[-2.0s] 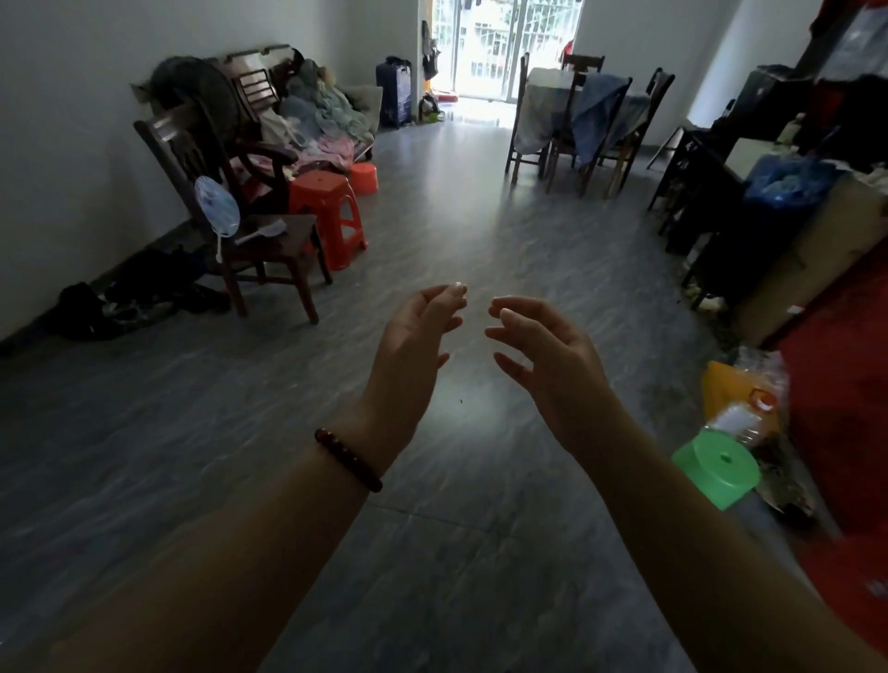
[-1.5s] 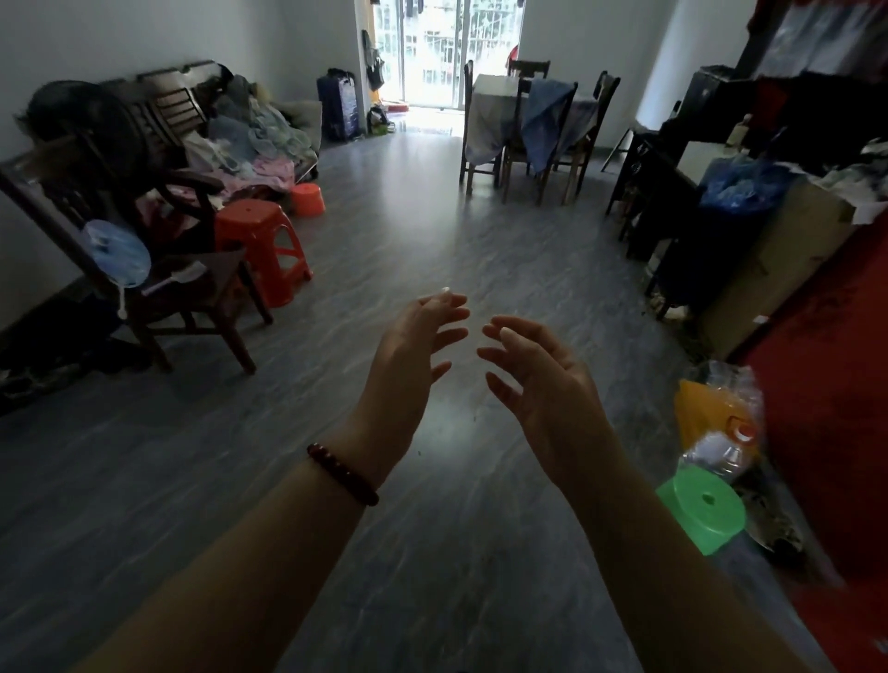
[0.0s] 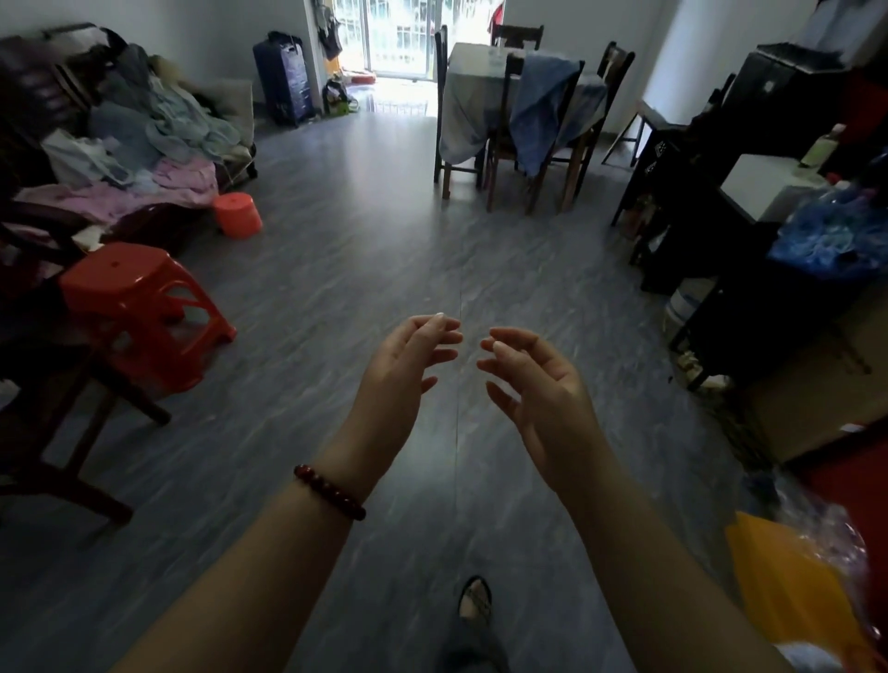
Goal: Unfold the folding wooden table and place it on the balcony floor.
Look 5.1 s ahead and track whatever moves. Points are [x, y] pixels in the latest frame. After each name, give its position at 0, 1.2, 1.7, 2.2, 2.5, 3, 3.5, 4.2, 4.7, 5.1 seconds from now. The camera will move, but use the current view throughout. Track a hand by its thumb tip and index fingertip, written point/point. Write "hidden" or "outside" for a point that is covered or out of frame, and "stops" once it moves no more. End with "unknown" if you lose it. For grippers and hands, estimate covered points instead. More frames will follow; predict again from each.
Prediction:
left hand: [437, 315]/[465, 324] [455, 74]/[465, 85] [462, 62]/[471, 66] [457, 47]/[462, 48] [429, 33]/[432, 32] [376, 22]/[380, 21] [369, 5]/[371, 4] outside outside outside
right hand: [495, 350]/[487, 336] [484, 95]/[483, 87] [483, 71]/[481, 65] [470, 52]/[469, 45] [440, 38]/[439, 32] [387, 27]/[386, 22] [379, 7]/[377, 3] outside outside outside

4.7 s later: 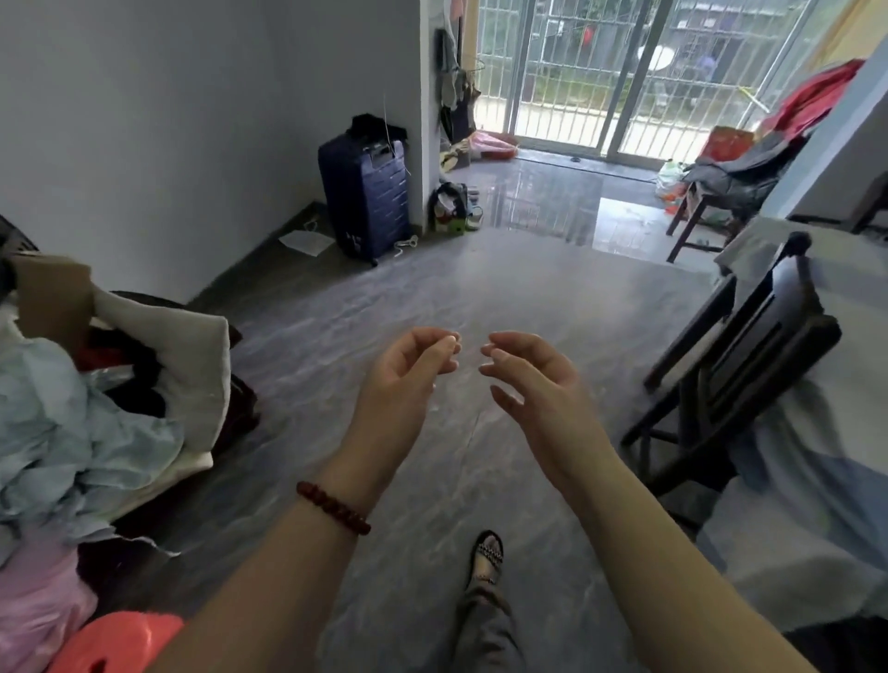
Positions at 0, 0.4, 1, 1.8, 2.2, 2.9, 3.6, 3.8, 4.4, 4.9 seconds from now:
left hand: [448, 335]/[464, 337] [556, 181]/[565, 185] [587, 120]/[593, 121] [690, 82]/[696, 82] [759, 76]/[765, 81] [795, 55]/[799, 57] [859, 78]/[859, 87] [883, 87]/[881, 95] [866, 141]/[873, 139] [824, 193]/[824, 196]
right hand: [489, 353]/[483, 340] [578, 191]/[577, 180] [600, 130]/[598, 122] [699, 94]/[701, 88] [767, 86]/[768, 83] [798, 67]/[800, 62] [862, 86]/[865, 83] [884, 94]/[887, 91] [869, 145]/[872, 144] [830, 201]/[831, 202]

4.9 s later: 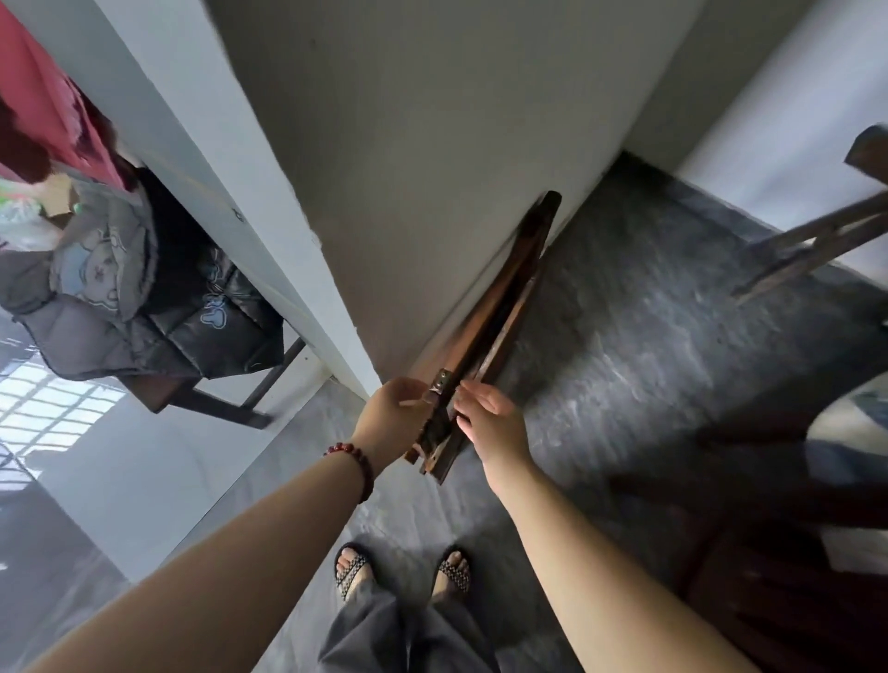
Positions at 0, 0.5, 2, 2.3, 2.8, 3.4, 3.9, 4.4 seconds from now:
folding wooden table: [491, 326] [495, 318] [440, 436] [401, 485] [367, 509] [344, 530] [363, 539] [313, 571]
left hand: [429, 395]/[429, 386] [440, 410]/[438, 396] [323, 617]/[308, 612] outside outside [221, 646]/[236, 615] [263, 637]/[260, 628] outside
right hand: [459, 396]/[457, 384] [453, 404]/[449, 393] [333, 582]/[329, 580] [275, 610]/[274, 611] [198, 664]/[198, 668] [269, 623]/[258, 588] [292, 608]/[296, 583] [209, 653]/[219, 645]

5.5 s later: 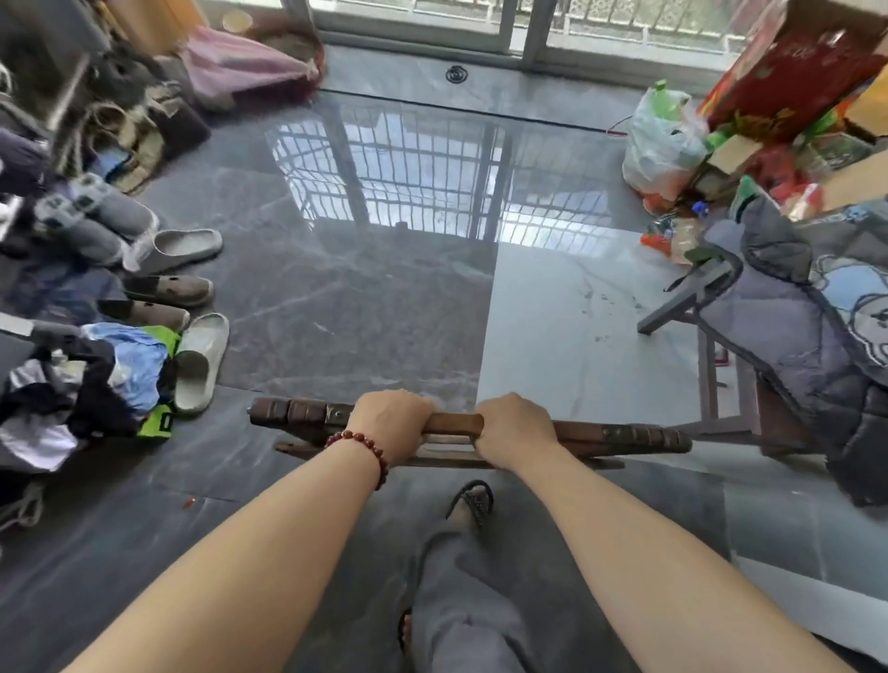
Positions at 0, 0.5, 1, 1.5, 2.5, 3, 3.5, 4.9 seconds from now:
folding wooden table: [466, 430] [446, 305] [399, 169] [403, 79] [374, 33] [373, 42] [368, 65] [393, 30]
left hand: [424, 421]/[426, 414] [403, 293]/[405, 293] [362, 161]/[367, 162] [371, 68]/[376, 74] [339, 57]/[320, 53] [330, 42]/[317, 53] [325, 88]/[316, 107] [377, 54]/[381, 70]
right hand: [479, 431]/[478, 430] [451, 303]/[452, 309] [407, 167]/[409, 173] [415, 79]/[412, 84] [381, 23]/[387, 35] [393, 36]/[391, 46] [355, 51]/[366, 72] [384, 50]/[392, 69]

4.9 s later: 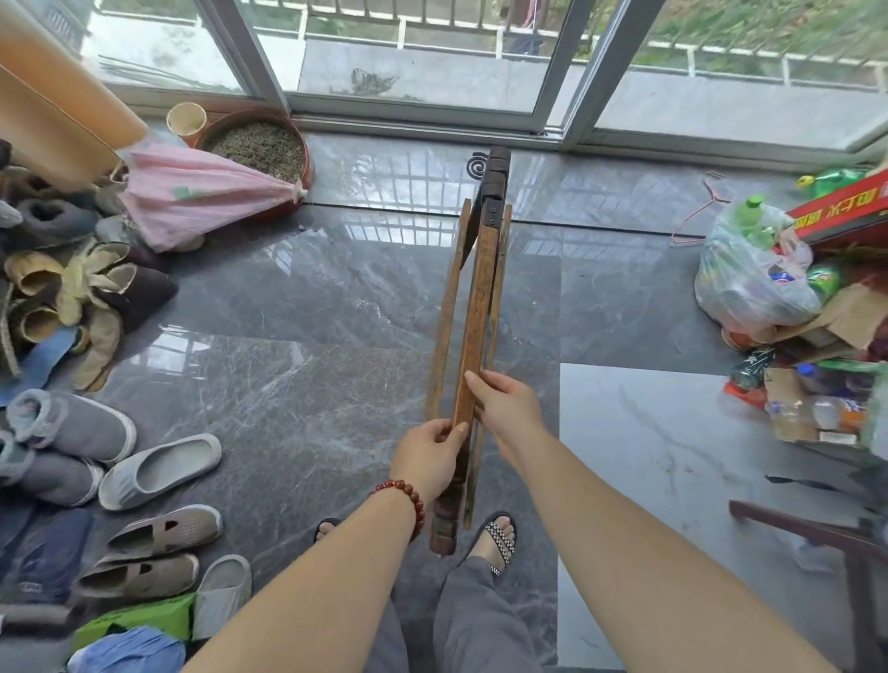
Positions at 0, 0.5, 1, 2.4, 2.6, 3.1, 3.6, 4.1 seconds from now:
folding wooden table: [475, 340] [512, 356] [523, 364] [516, 366] [518, 369] [455, 331] [293, 293] [229, 335]
left hand: [465, 417]/[470, 433] [512, 430]/[512, 456] [525, 439]/[511, 449] [531, 340]/[518, 346] [536, 341]/[535, 350] [457, 291]/[464, 316] [287, 253]/[306, 277] [202, 303]/[227, 313]
right hand: [464, 376]/[469, 375] [495, 412]/[500, 412] [515, 414]/[509, 414] [490, 425]/[492, 431] [488, 419]/[498, 428] [454, 392]/[448, 402] [320, 344]/[328, 360] [275, 366]/[281, 378]

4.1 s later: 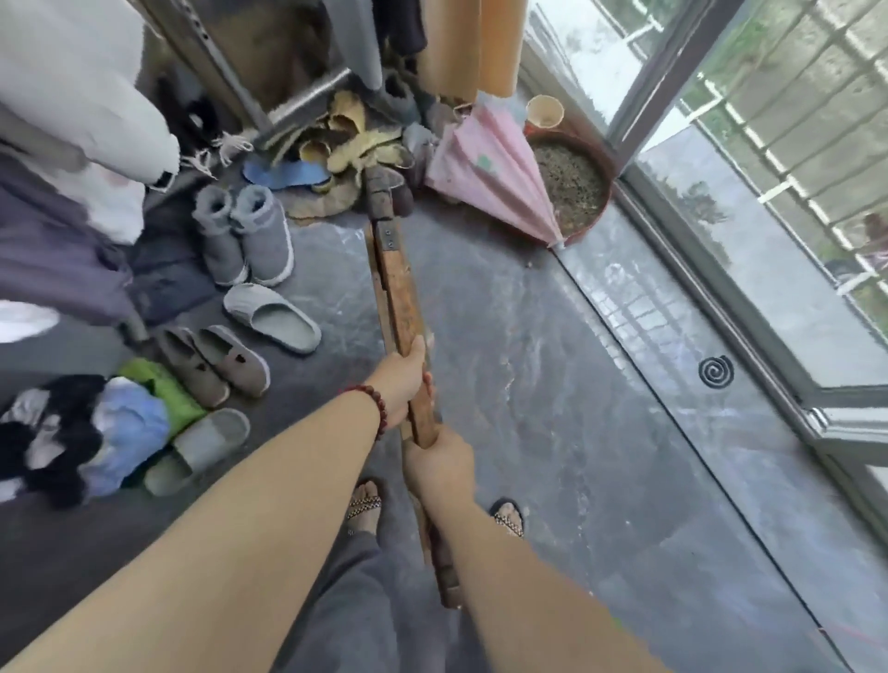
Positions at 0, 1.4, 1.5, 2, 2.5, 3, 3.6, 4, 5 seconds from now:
folding wooden table: [411, 377] [422, 470] [421, 477] [418, 504] [415, 515] [406, 483] [411, 466] [427, 480] [462, 488]
left hand: [420, 336]/[427, 360] [439, 570]/[433, 539] [436, 571]/[428, 541] [431, 616]/[423, 567] [431, 586]/[404, 549] [427, 558]/[397, 534] [430, 524]/[431, 522] [435, 523]/[431, 518] [477, 540]/[460, 531]
right hand: [413, 437]/[408, 447] [442, 611]/[419, 543] [437, 617]/[417, 537] [431, 624]/[431, 530] [442, 602]/[422, 542] [429, 556]/[438, 497] [445, 517]/[453, 480] [452, 518]/[462, 487] [493, 547]/[480, 505]

